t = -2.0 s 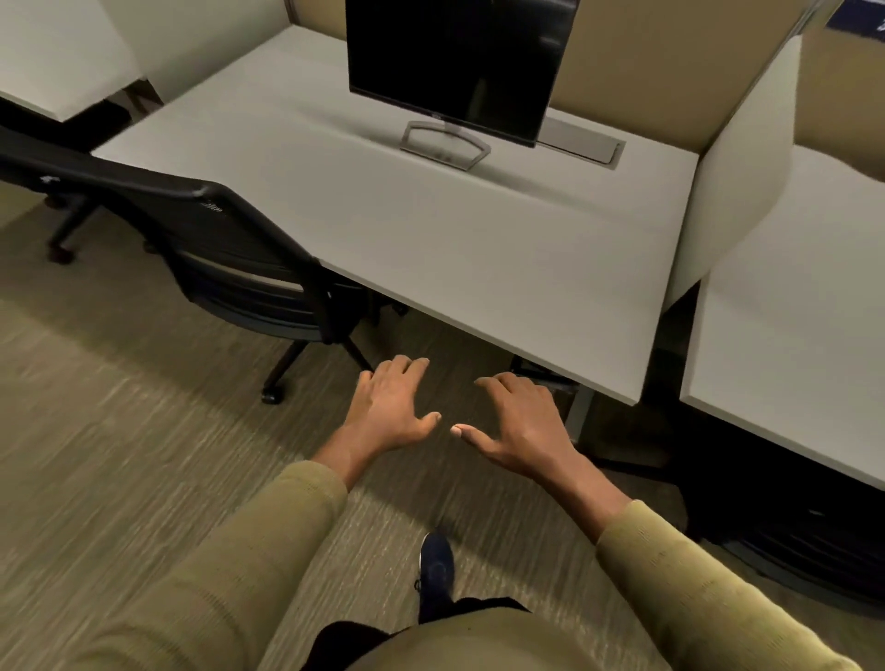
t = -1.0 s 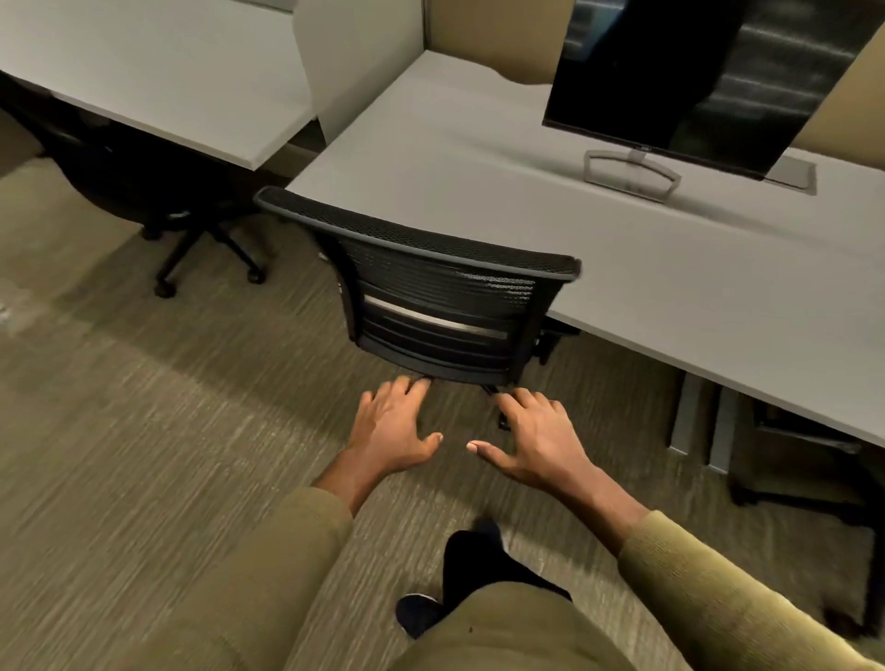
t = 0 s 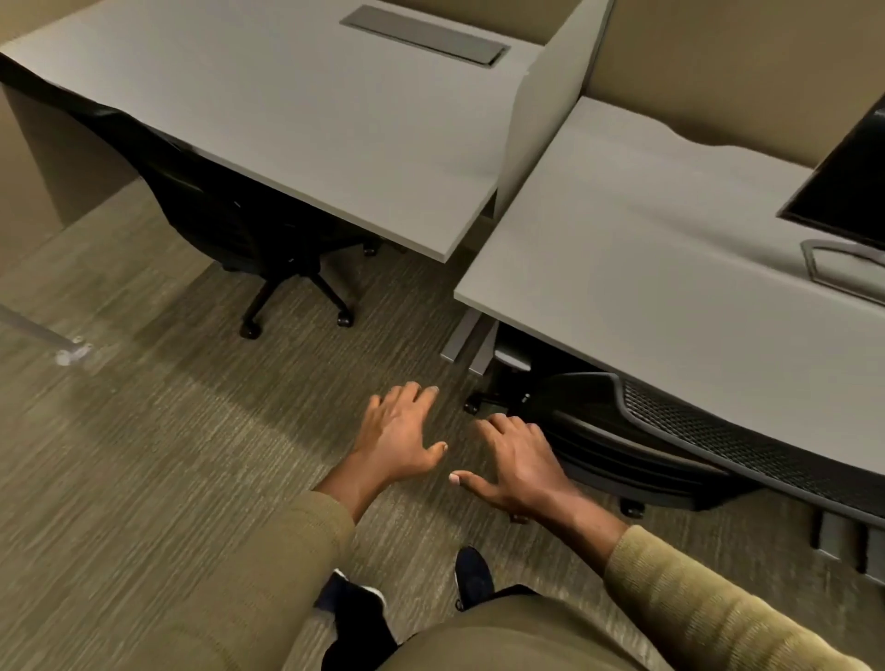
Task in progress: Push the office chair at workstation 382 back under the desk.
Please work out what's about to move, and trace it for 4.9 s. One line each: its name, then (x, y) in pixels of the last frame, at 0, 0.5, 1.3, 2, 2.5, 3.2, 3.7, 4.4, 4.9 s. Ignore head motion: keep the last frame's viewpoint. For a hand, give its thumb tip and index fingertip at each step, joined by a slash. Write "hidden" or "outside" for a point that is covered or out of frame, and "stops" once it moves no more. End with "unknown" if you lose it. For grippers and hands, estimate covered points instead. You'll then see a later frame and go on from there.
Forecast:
black mesh-back office chair: (214, 208) (214, 208) (214, 208) (214, 208) (221, 220) (221, 247) (255, 247) (284, 246) (298, 237)
left hand: (443, 436)/(429, 377) (266, 374)/(272, 316) (105, 254)/(111, 209) (13, 80)/(12, 83) (29, 68)/(35, 89) (24, 101)/(34, 123) (70, 99)/(69, 123) (99, 99)/(105, 118) (109, 145)/(139, 121)
right hand: (447, 468)/(469, 418) (265, 379)/(319, 346) (111, 235)/(164, 216) (31, 105)/(80, 83) (72, 127)/(97, 117) (75, 156)/(104, 150) (140, 162)/(156, 146) (170, 165)/(182, 144) (116, 177)/(153, 140)

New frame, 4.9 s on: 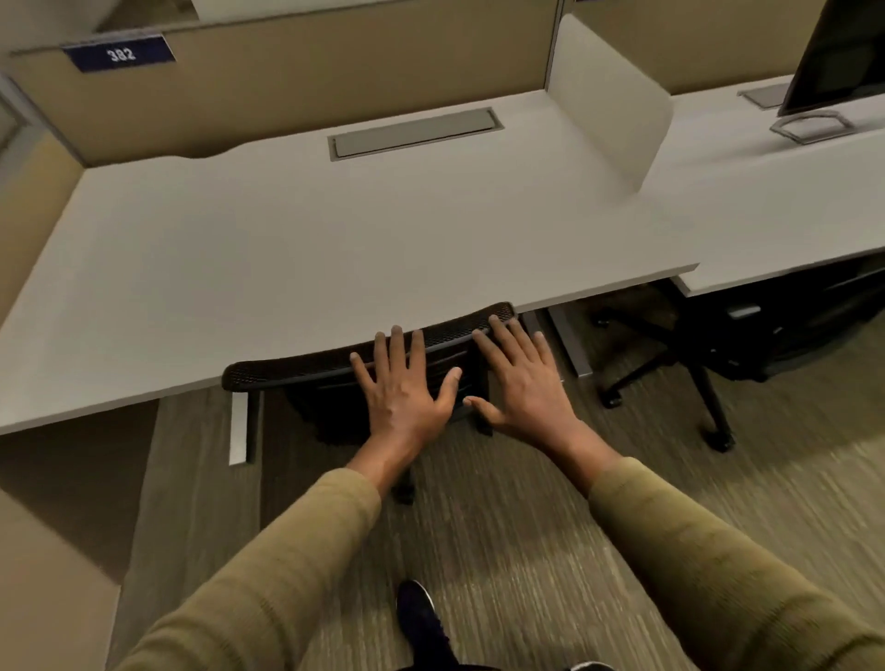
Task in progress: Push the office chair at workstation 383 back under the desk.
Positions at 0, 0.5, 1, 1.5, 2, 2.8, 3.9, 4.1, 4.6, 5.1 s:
black mesh-back office chair with light stripe: (795, 321) (795, 321) (795, 321) (795, 321) (795, 321) outside outside outside outside outside
left hand: (451, 369)/(413, 333) (709, 423)/(660, 368) (883, 394)/(825, 342) outside outside outside outside outside outside outside
right hand: (465, 399)/(481, 331) (710, 450)/(736, 379) (870, 422)/outside outside outside outside outside outside outside outside

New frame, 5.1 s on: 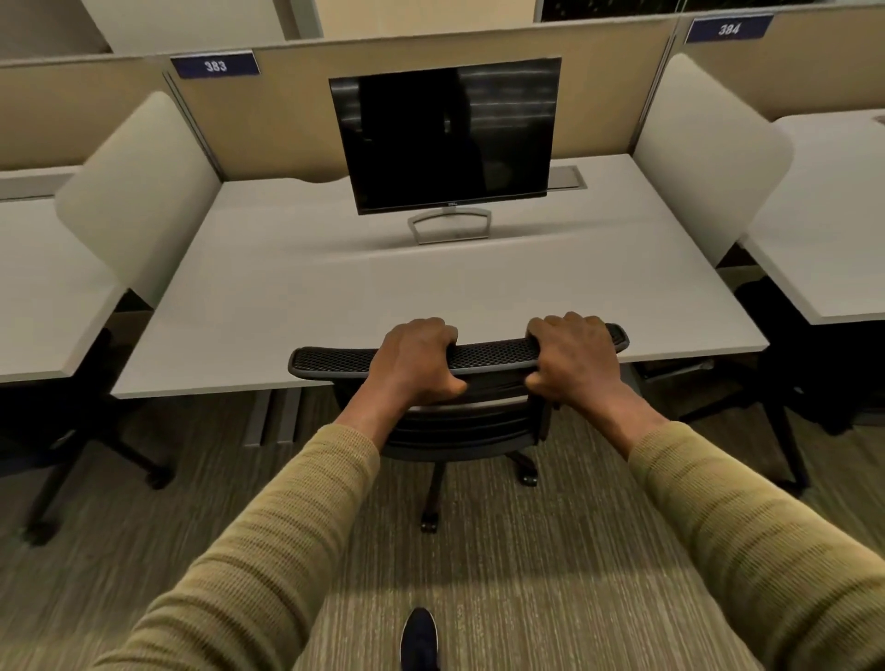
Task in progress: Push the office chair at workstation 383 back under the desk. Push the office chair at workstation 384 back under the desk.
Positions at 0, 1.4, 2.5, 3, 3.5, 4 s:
black mesh-back office chair with light stripe: (463, 398) (409, 414) stops
black mesh-back office chair: (832, 371) (832, 371) (832, 371) (832, 371) outside outside
left hand: (461, 380)/(444, 360) (708, 454)/(694, 372) outside outside outside outside
right hand: (524, 368)/(536, 345) (728, 460)/(757, 387) outside outside outside outside

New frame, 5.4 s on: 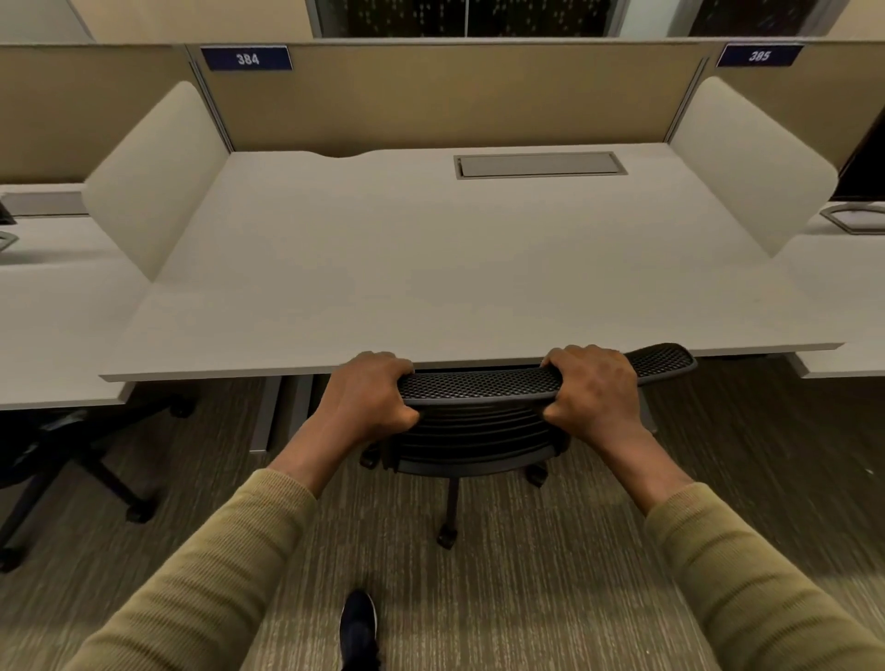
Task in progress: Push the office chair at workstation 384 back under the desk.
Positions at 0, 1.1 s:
left hand: (416, 406)/(408, 391) (406, 392)/(400, 345)
right hand: (554, 400)/(554, 374) (503, 413)/(525, 357)

